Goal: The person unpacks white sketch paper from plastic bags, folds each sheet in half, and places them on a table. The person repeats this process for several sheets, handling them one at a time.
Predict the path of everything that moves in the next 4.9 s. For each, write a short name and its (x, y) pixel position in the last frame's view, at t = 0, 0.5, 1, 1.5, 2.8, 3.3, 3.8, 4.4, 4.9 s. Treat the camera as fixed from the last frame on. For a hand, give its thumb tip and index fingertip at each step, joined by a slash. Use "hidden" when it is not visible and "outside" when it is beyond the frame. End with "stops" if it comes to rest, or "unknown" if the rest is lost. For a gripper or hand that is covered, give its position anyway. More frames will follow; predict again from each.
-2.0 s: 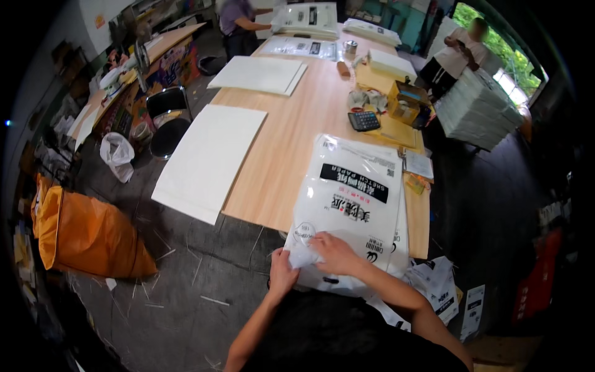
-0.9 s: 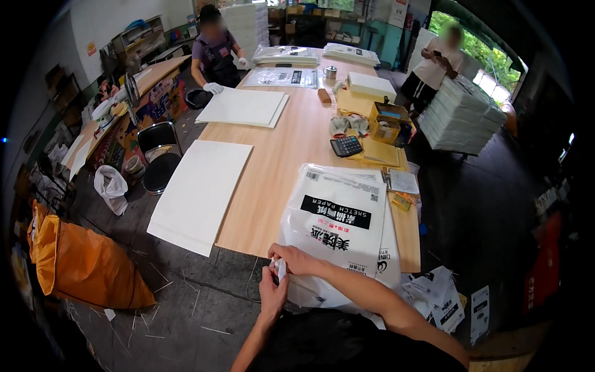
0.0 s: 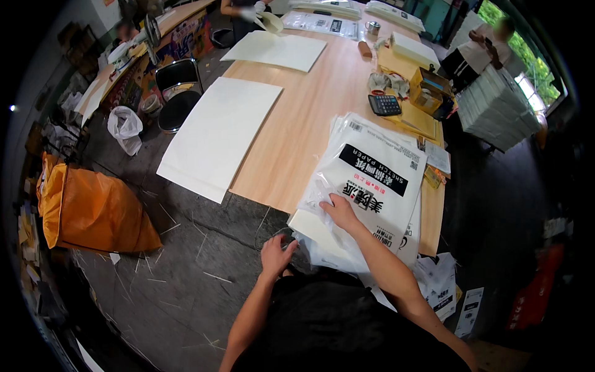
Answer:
left hand: (292, 243)/(283, 237) (295, 226)/(293, 224) (291, 228)/(292, 232) (308, 228)/(308, 228) (319, 230)/(318, 230) (318, 228)/(317, 229) (316, 230)/(313, 232) (315, 241)/(314, 228) (320, 244)/(319, 235)
right hand: (321, 204)/(326, 205) (326, 215)/(329, 214) (328, 215)/(332, 214) (326, 225)/(321, 212) (330, 224)/(327, 218) (327, 225)/(326, 217) (327, 224)/(329, 218) (323, 226)/(325, 226) (315, 233)/(317, 230)

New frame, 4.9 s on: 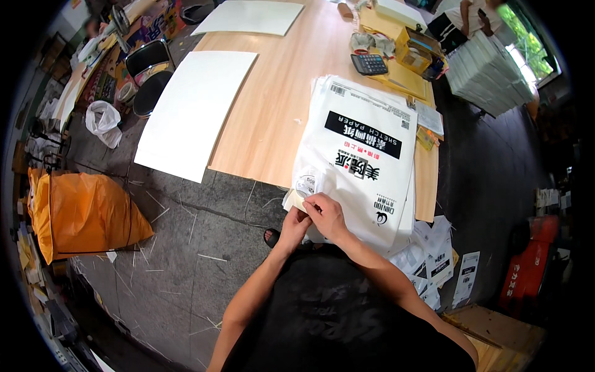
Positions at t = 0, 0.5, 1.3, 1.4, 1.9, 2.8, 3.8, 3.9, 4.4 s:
printed plastic sketch paper bag: (355, 161) (354, 163) (349, 163) (349, 163) (351, 160) (318, 187) (447, 272) (455, 275) hidden
stack of white sketch paper: (355, 161) (354, 163) (344, 165) (343, 165) (349, 160) (305, 188) (336, 181) (345, 179) (351, 166)
left hand: (313, 215)/(311, 205) (305, 216)/(299, 215) (296, 218)/(300, 217) (292, 214)/(295, 217) (295, 201)/(301, 204) (235, 211)/(243, 201) (262, 185)/(263, 176) (274, 190)/(276, 182) (310, 212)/(313, 207)
right hand: (307, 204)/(309, 201) (336, 223)/(343, 216) (313, 214)/(315, 219) (312, 216)/(315, 218) (350, 245)/(343, 243) (394, 188)/(401, 186) (469, 328)/(467, 328) (431, 311)/(431, 312) (356, 232)/(350, 227)

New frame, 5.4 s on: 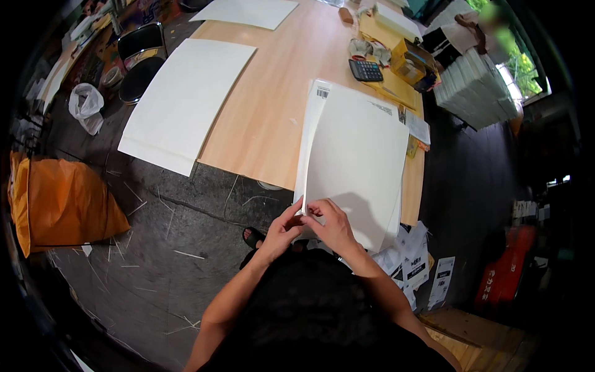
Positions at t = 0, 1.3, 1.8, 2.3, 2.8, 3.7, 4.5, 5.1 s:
stack of white sketch paper: (355, 166) (356, 164) (355, 166) (352, 165) (349, 168) (344, 170) (342, 172) (344, 166)
left hand: (301, 229)/(302, 200) (291, 230)/(289, 202) (288, 230)/(288, 205) (288, 228)/(287, 203) (272, 213)/(280, 208) (247, 209)/(263, 214) (275, 224)/(266, 209) (282, 223)/(274, 208)
right hand: (308, 219)/(312, 207) (308, 212)/(306, 211) (305, 213)/(301, 211) (305, 212)/(301, 212) (300, 215)/(296, 216) (369, 245)/(367, 250) (361, 247)/(354, 253) (366, 244)/(359, 251)

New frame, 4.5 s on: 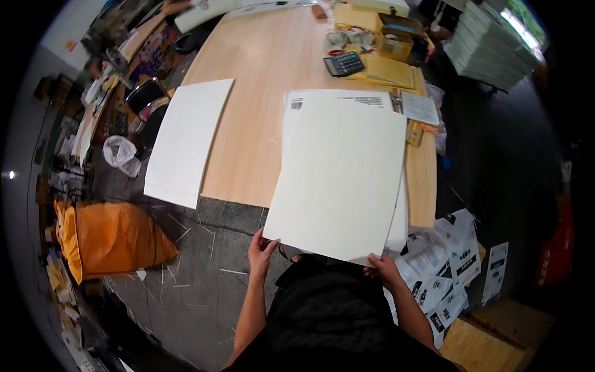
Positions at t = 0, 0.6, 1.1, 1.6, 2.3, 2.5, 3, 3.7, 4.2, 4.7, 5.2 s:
stack of white sketch paper: (338, 179) (341, 173) (342, 173) (345, 170) (346, 172) (346, 172) (347, 170) (347, 172) (353, 170) (360, 151) (360, 151)
thin bunch of white paper sheets: hidden hidden hidden hidden hidden hidden hidden hidden hidden (282, 211) (150, 318)
left hand: (275, 241)/(266, 228) (279, 240)/(272, 226) (281, 235)/(271, 223) (278, 237)/(273, 226) (279, 237)/(273, 226) (280, 238)/(273, 226) (281, 238)/(277, 225) (281, 235)/(275, 221) (288, 227)/(286, 232) (237, 268)/(241, 274) (199, 351)/(205, 355)
right hand: (370, 255)/(365, 261) (376, 252)/(371, 259) (378, 251)/(373, 258) (379, 250)/(376, 256) (381, 250)/(379, 257) (380, 249)/(378, 257) (380, 249)/(378, 257) (380, 250)/(379, 256) (386, 253)/(384, 258) (361, 260)/(347, 264) (240, 281)/(236, 273)

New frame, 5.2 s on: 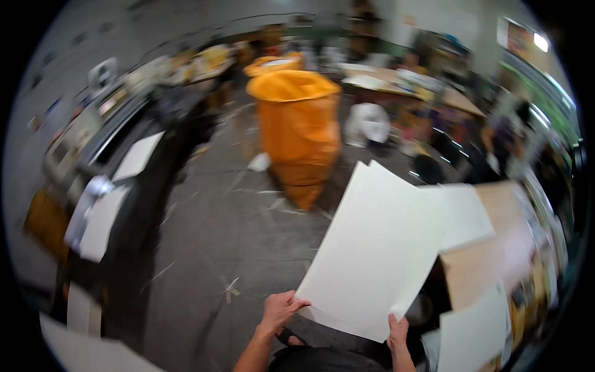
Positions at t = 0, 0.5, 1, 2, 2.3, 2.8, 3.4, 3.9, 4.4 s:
thin bunch of white paper sheets: (374, 249) (169, 218) (111, 207) (104, 197) (104, 197) (104, 197) (104, 197) (104, 197) hidden
left hand: (306, 299)/(293, 304) (165, 292)/(169, 297) (121, 245)/(123, 248) (109, 206)/(109, 207) (148, 154)/(148, 151) (155, 151)/(153, 149) (156, 154)/(152, 148) (153, 155)/(151, 154) (155, 149)/(153, 147)
right hand: (390, 314)/(391, 307) (237, 243)/(236, 240) (134, 231)/(134, 233) (173, 159)/(175, 163) (169, 136)/(175, 139) (158, 134)/(162, 134) (157, 131)/(157, 133) (156, 139)/(161, 143) (148, 165)/(150, 166)

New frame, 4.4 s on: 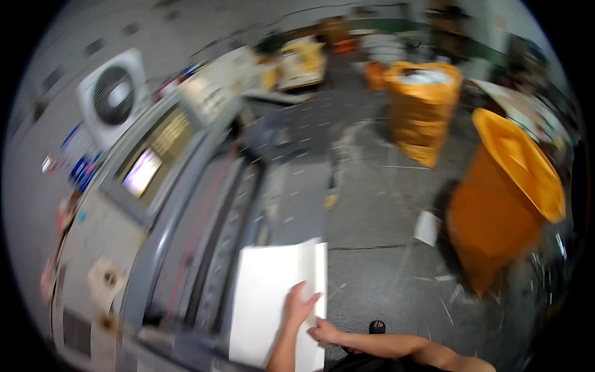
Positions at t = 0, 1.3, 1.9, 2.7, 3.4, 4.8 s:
left hand: (317, 295)/(303, 283) (523, 330)/(522, 329) unknown

